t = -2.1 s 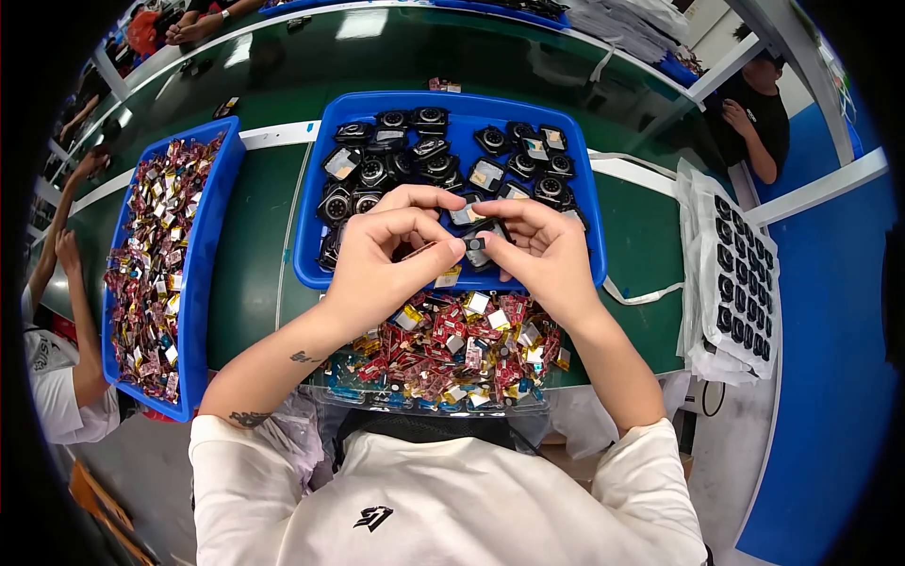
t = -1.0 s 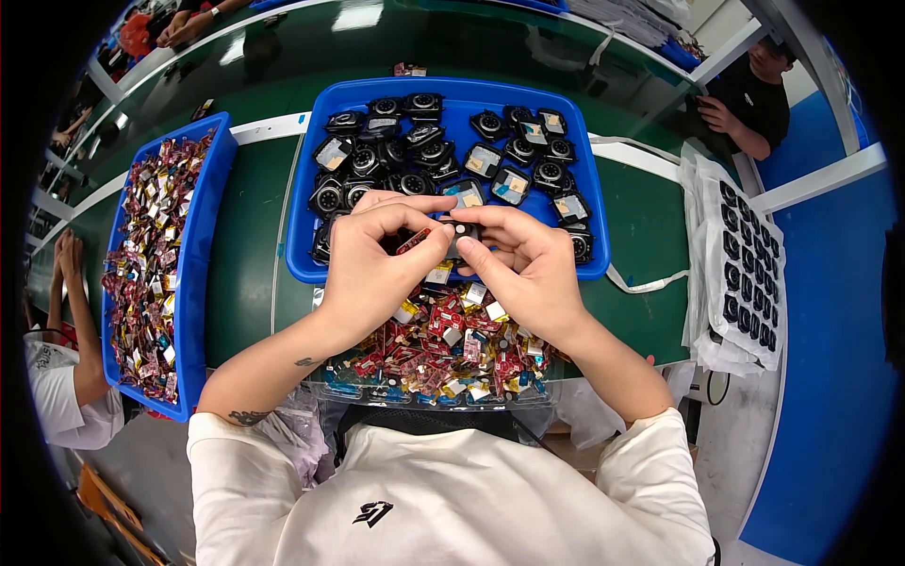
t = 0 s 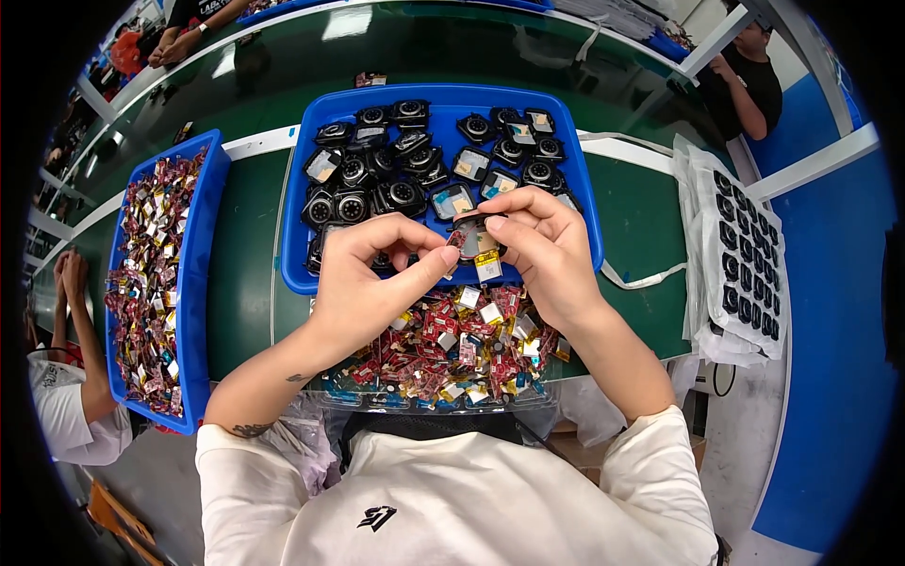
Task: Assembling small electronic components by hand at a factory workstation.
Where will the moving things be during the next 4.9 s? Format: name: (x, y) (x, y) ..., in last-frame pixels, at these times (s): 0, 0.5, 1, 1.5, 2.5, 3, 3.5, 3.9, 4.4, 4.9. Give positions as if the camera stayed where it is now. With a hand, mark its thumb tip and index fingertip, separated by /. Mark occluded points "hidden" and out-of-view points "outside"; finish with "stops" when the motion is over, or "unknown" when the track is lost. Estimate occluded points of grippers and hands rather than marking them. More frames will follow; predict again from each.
black watch casing: (478, 236) (485, 234) (481, 245) (456, 170) (495, 80) stops
red circuit board with battery: (458, 243) (464, 247) (471, 250) (450, 176) (495, 77) stops
red circuit board with battery: hidden hidden hidden hidden hidden (463, 279) (464, 259) (424, 263) (430, 265) (404, 225)
left hand: (449, 254)/(441, 251) (455, 266)/(447, 263) (455, 264)/(450, 263) (433, 220)/(411, 241) (432, 202)/(430, 236) (451, 273)/(447, 276) (453, 277)/(441, 261) (454, 277)/(453, 269) (459, 275)/(457, 270) (428, 228)/(433, 219)
right hand: (492, 220)/(484, 203) (486, 229)/(491, 207) (480, 252)/(495, 237) (476, 174)/(469, 151) (464, 322)/(469, 310) (476, 291)/(476, 280) (482, 268)/(476, 257) (480, 263)/(478, 255) (483, 266)/(486, 281) (471, 328)/(470, 313)

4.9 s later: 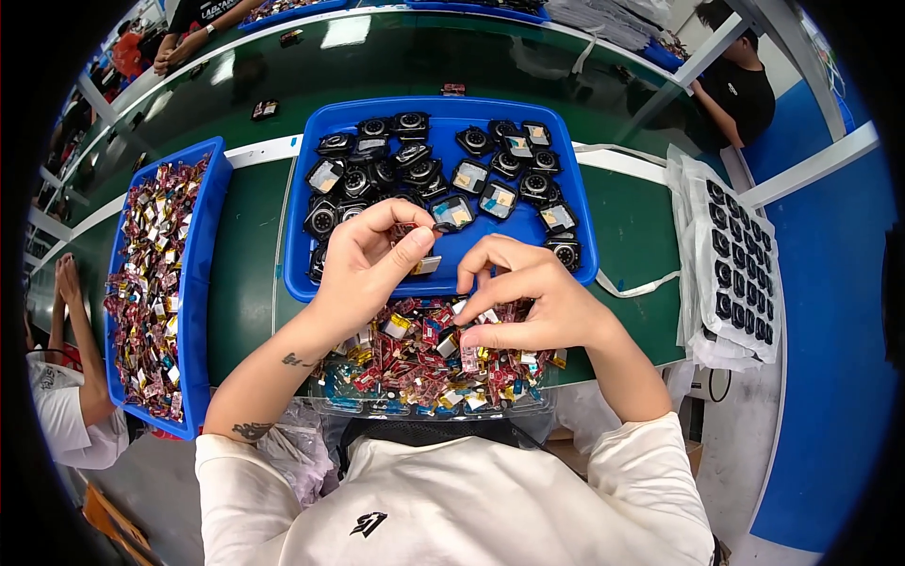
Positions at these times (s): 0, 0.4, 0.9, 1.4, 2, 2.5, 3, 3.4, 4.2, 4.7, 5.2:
red circuit board with battery: (406, 235) (385, 234) (377, 241) (393, 255) (397, 253) (443, 243) (452, 245) (450, 249) (542, 93) (514, 91) (514, 91)
black watch casing: (498, 201) (497, 201) (520, 193) (454, 245) (453, 249) (472, 240) (476, 240) (459, 244) (544, 97) (515, 94) (515, 94)
black watch casing: (452, 214) (452, 214) (452, 214) (452, 214) (452, 214) (452, 214) (452, 214) (452, 214) (452, 214) (452, 214) (500, 200)
left hand: (429, 238)/(433, 229) (431, 228)/(438, 221) (437, 234)/(442, 232) (443, 253)/(440, 246) (439, 246)/(437, 238) (443, 248)/(438, 241) (449, 255)/(449, 246) (447, 246)/(429, 248) (451, 248)/(439, 260) (402, 196)/(407, 230) (412, 204)/(416, 225)
right hand: (470, 335)/(469, 321) (504, 197)/(508, 173) (531, 181)/(526, 163) (466, 252)/(459, 220) (461, 245)/(457, 224) (477, 230)/(476, 211) (476, 237)/(473, 216) (469, 251)/(469, 227) (551, 88)/(551, 88) (484, 146)/(491, 146) (498, 203)/(484, 187)

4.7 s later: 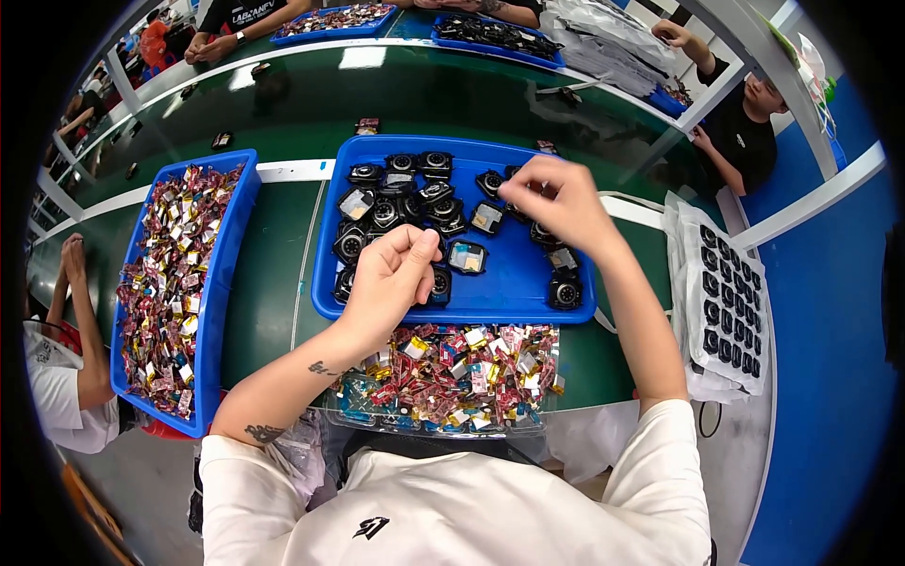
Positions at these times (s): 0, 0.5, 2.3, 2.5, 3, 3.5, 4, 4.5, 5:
black watch casing: (467, 258) (522, 244) (489, 261) (493, 263) stops
red circuit board with battery: hidden hidden hidden hidden hidden (464, 323) (469, 303) (468, 297) (468, 312)
left hand: (435, 231)/(436, 262) (443, 239)/(444, 258) (484, 274)/(481, 243) (474, 264)/(473, 225) (481, 258)/(478, 243) (453, 281)/(457, 268) (460, 303)/(450, 303) (455, 293)/(452, 293) (463, 310)/(459, 300)
right hand: (508, 192)/(513, 191) (519, 245)/(507, 230) (501, 265)/(508, 258) (518, 252)/(526, 249) (489, 346)/(477, 343) (473, 327)/(468, 314) (478, 313)/(480, 293) (476, 310)/(484, 286) (475, 322)/(485, 298)

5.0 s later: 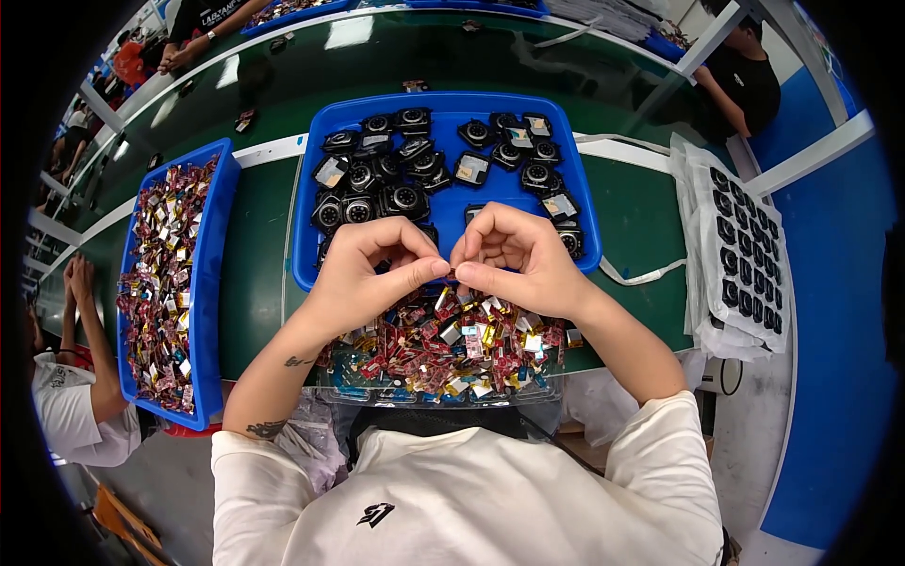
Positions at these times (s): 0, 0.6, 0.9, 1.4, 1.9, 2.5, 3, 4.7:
black watch casing: (478, 215) (478, 215) (478, 215) (478, 215) (478, 215) (478, 215) (478, 215) (442, 251)
red circuit board with battery: (448, 272) (417, 264) (406, 261) (404, 253) (406, 257) (369, 224) (360, 221) (401, 255)
left hand: (442, 269)/(438, 259) (442, 276)/(439, 264) (441, 270)/(439, 263) (441, 262)/(442, 260) (441, 266)/(443, 261) (397, 223)/(400, 220) (391, 216)/(397, 212) (429, 250)/(429, 245)
right hand: (456, 281)/(466, 254) (458, 276)/(463, 260) (468, 263)/(461, 251) (470, 264)/(465, 252) (469, 264)/(464, 269) (457, 301)/(424, 289) (452, 315)/(433, 302) (450, 261)/(438, 231)

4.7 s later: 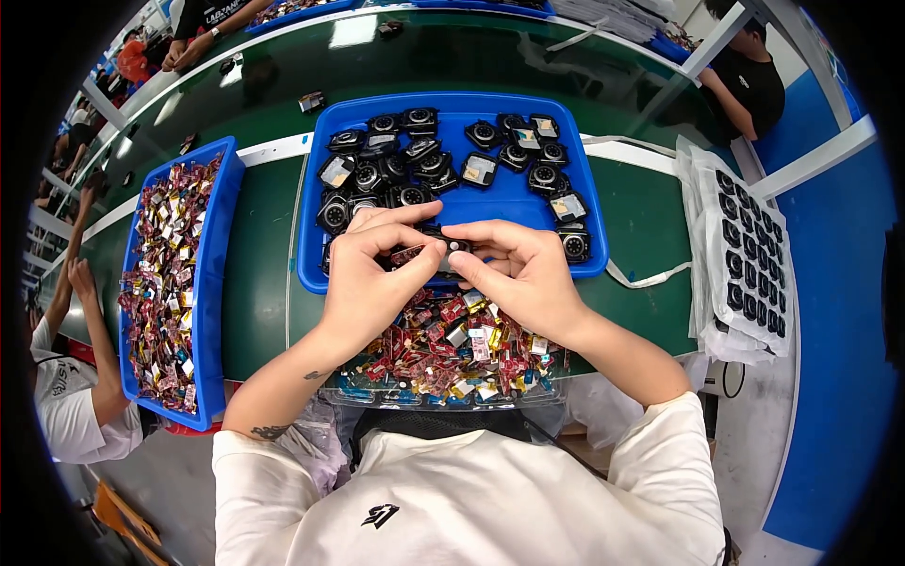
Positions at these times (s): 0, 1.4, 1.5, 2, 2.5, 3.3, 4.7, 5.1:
black watch casing: (448, 252) (475, 252) (471, 233) (422, 85) (389, 89) (334, 99) stops
red circuit board with battery: (407, 256) (459, 249) (458, 236) (420, 81) (386, 85) (332, 96) stops
red circuit board with battery: hidden hidden hidden hidden hidden (438, 290) (432, 249) (412, 241)
left hand: (435, 251)/(435, 246) (448, 257)/(440, 245) (443, 239)/(433, 233) (419, 75)/(394, 79) (438, 94)/(430, 89) (436, 233)/(440, 224) (454, 265)/(449, 250) (445, 244)/(444, 243)
right hand: (456, 262)/(444, 232) (468, 256)/(476, 240) (476, 245)/(485, 220) (457, 282)/(459, 268) (436, 332)/(436, 311) (472, 297)/(489, 291) (475, 247)/(467, 222) (476, 254)/(469, 256)

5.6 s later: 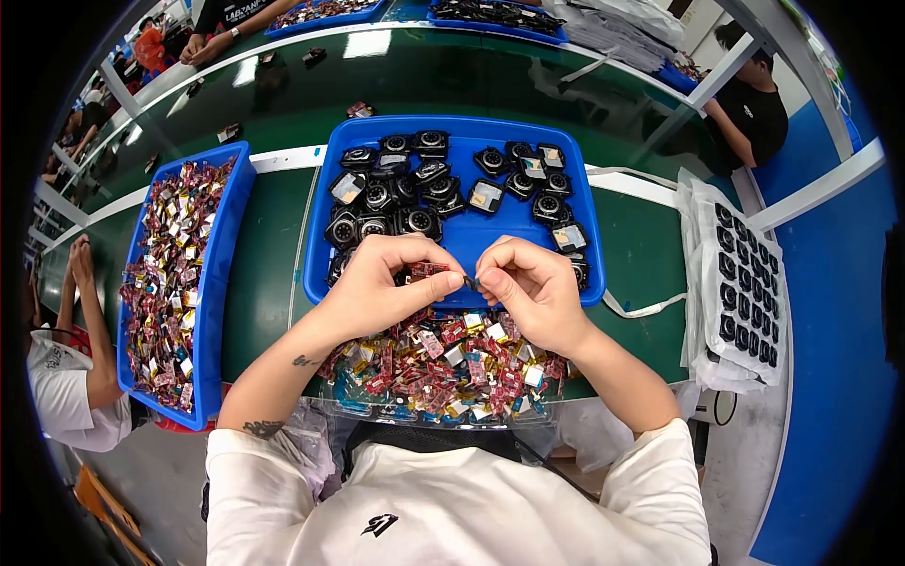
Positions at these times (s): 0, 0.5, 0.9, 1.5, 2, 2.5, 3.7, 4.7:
red circuit board with battery: (426, 272) (324, 186) (332, 186) (356, 197) (422, 282) (420, 281) (472, 269) (436, 111)
black watch casing: (485, 197) (485, 197) (493, 208) (505, 226) (471, 273) (464, 277) (489, 274) (438, 114)
left hand: (458, 278)/(457, 279) (316, 154)/(326, 150) (327, 155)/(336, 154) (392, 187)/(394, 192) (454, 281)/(449, 279) (448, 279)/(446, 272) (460, 282)/(459, 279) (433, 109)/(418, 103)
right hand: (480, 277)/(478, 282) (467, 291)/(460, 281) (389, 215)/(373, 182) (499, 245)/(490, 213) (473, 279)/(489, 254) (469, 284)/(462, 256) (481, 278)/(491, 262) (459, 347)/(461, 330)

